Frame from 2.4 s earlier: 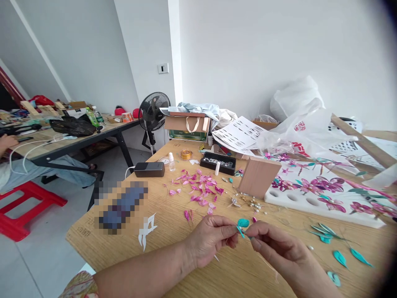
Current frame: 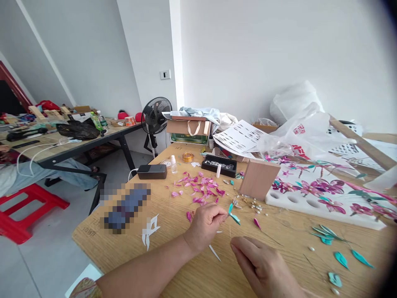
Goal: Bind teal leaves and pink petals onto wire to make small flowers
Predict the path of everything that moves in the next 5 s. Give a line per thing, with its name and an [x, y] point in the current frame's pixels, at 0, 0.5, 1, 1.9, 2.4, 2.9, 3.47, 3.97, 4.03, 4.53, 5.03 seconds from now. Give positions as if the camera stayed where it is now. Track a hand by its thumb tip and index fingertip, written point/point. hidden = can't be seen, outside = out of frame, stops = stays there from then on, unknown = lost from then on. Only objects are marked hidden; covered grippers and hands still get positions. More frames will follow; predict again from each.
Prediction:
teal flower on wire stem: [232, 214] [238, 218] [247, 252] [244, 248] [233, 213] [253, 250] [231, 211] [247, 234] [249, 238] [259, 256] [263, 260]
left hand: [227, 216]/[229, 223] [234, 221]/[233, 228] [242, 245]/[241, 256] [240, 241]/[241, 251] [228, 214]/[228, 222] [247, 247]/[244, 254] [226, 213]/[229, 219] [243, 232]/[243, 241] [244, 235]/[245, 244] [256, 257]/[255, 263] [260, 260]/[258, 267]
right hand: [236, 246]/[238, 263] [245, 227]/[247, 241] [252, 238]/[251, 253] [250, 241]/[250, 256] [237, 236]/[239, 250] [253, 228]/[255, 240] [231, 235]/[235, 252] [252, 269]/[260, 284] [272, 289]/[263, 284] [349, 243]/[343, 246] [322, 237]/[314, 234]

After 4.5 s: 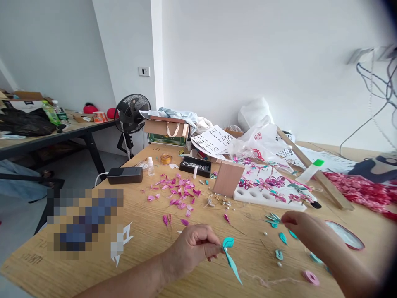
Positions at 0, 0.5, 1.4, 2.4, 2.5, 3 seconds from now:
teal flower on wire stem: [228, 249] [230, 252] [224, 240] [227, 257] [227, 259] [225, 256]
slender pale teal leaf: hidden [272, 222] [274, 205] [225, 252] stops
left hand: [225, 251]/[224, 257] [228, 253]/[226, 260] [221, 240]/[222, 246] [224, 259]/[225, 261] [224, 262]/[224, 264] [221, 255]/[223, 257]
right hand: [287, 225]/[284, 228] [272, 223]/[266, 221] [277, 208]/[274, 205] [226, 245]/[227, 258] [222, 243]/[223, 257] [225, 245]/[221, 259]

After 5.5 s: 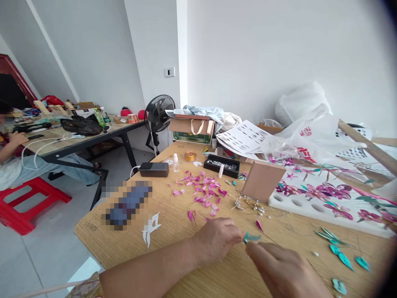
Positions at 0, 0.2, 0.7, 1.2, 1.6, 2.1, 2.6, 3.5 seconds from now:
teal flower on wire stem: [249, 238] [264, 267] [238, 217] [243, 226] [241, 228] [240, 220] [238, 218] [238, 216]
left hand: [243, 240]/[244, 250] [259, 262]/[253, 268] [232, 218]/[233, 228] [239, 225]/[236, 231] [236, 227]/[236, 237] [236, 219]/[235, 226] [233, 219]/[236, 224] [232, 216]/[234, 223]
right hand: [262, 253]/[258, 265] [262, 234]/[265, 248] [248, 256]/[249, 274] [250, 234]/[257, 251] [255, 258]/[252, 273] [242, 239]/[253, 259] [239, 253]/[248, 275] [244, 233]/[250, 249]

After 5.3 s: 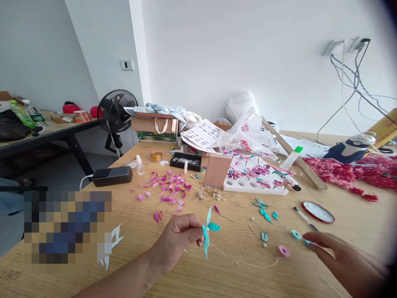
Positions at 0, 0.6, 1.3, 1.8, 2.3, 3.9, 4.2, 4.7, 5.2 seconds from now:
broad teal leaf: [267, 218] [267, 218] [265, 211] [266, 213] [269, 216] [269, 216] [273, 217] [267, 208] [256, 192]
left hand: [203, 231]/[204, 239] [207, 236]/[209, 242] [199, 228]/[199, 232] [200, 228]/[197, 233] [201, 232]/[201, 235] [202, 232]/[201, 229] [204, 235]/[203, 233] [200, 233]/[201, 231] [200, 230]/[200, 228]

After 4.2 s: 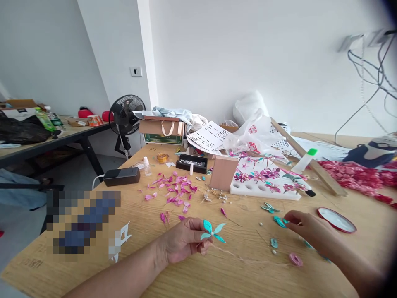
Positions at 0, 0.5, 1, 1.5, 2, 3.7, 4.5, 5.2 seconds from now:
teal flower on wire stem: [212, 233] [208, 231] [208, 228] [208, 225] [205, 215] [203, 214] [207, 220] [204, 215]
broad teal leaf: [282, 222] [274, 212] [261, 194] [256, 206] [219, 222] [297, 220] [280, 222] [280, 222]
left hand: [209, 237]/[208, 235] [205, 235]/[206, 232] [205, 231]/[204, 230] [207, 226]/[205, 229] [203, 218]/[203, 219] [201, 219]/[201, 219] [204, 223]/[204, 226] [203, 219]/[203, 221]

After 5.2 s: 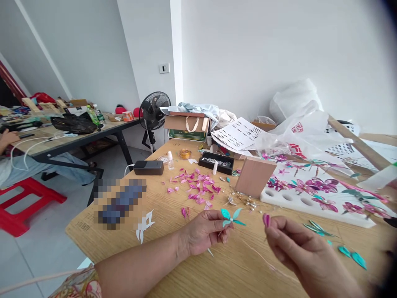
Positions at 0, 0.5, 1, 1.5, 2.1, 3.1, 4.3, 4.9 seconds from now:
pink petal on wire: [267, 220] [242, 224] [236, 228] [241, 232] [235, 230] [235, 228] [242, 227] [236, 225]
right hand: [266, 225]/[268, 238] [242, 229]/[241, 236] [241, 234]/[239, 239] [247, 240]/[248, 244] [243, 239]/[240, 240] [241, 231]/[240, 229] [248, 232]/[238, 230] [250, 235]/[237, 228]

